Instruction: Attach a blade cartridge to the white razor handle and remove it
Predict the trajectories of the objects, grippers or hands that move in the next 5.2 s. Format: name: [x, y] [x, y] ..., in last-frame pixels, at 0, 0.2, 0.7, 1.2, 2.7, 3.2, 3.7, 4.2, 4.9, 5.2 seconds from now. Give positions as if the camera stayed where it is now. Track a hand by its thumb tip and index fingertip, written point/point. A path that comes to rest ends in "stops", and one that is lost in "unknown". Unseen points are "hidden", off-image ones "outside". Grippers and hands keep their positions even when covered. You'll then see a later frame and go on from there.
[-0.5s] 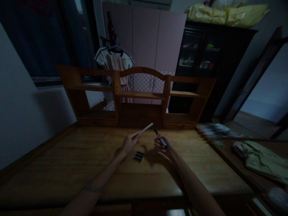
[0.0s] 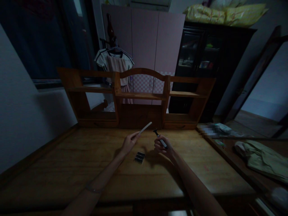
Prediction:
slim white brush: [142, 130] [148, 135] [147, 133] [146, 133] [144, 131] [146, 132] stops

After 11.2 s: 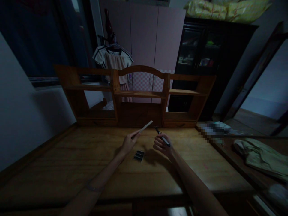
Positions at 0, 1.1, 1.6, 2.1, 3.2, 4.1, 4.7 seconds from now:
white and black razor handle: [163, 138] [161, 139] [162, 138] [162, 139] [162, 140] [161, 139] [158, 134]
right hand: [159, 135]/[165, 143] [156, 135]/[163, 143] [157, 136]/[164, 143] [157, 136]/[163, 143] [157, 137]/[163, 143] [156, 137]/[162, 143] [154, 134]/[156, 139]

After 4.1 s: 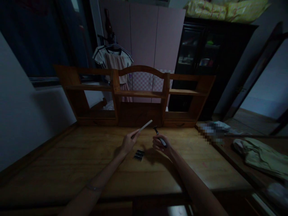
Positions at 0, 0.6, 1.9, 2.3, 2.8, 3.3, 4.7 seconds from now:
white and black razor handle: [160, 138] [158, 133] [159, 132] stops
left hand: [140, 134]/[141, 130] [140, 133]/[141, 131] [143, 136]/[145, 135] stops
right hand: [156, 137]/[162, 143] [154, 133]/[156, 139] [161, 130]/[159, 138] [160, 130]/[159, 138] [160, 130]/[158, 139] [163, 130]/[160, 137] [163, 130]/[159, 136]

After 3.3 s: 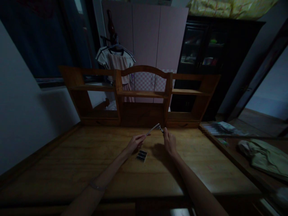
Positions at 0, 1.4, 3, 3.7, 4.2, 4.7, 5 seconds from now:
slim white brush: [150, 131] [149, 131] [127, 147] hidden hidden hidden [117, 165]
dark blade cartridge: [142, 155] [142, 155] [142, 155] [142, 155] [143, 156] [143, 153] [146, 143]
left hand: [146, 136]/[149, 135] [145, 135]/[148, 135] [125, 147]/[125, 152] [141, 150]/[143, 147] [143, 155]/[144, 153] [140, 155]/[142, 154] [146, 145]/[145, 143]

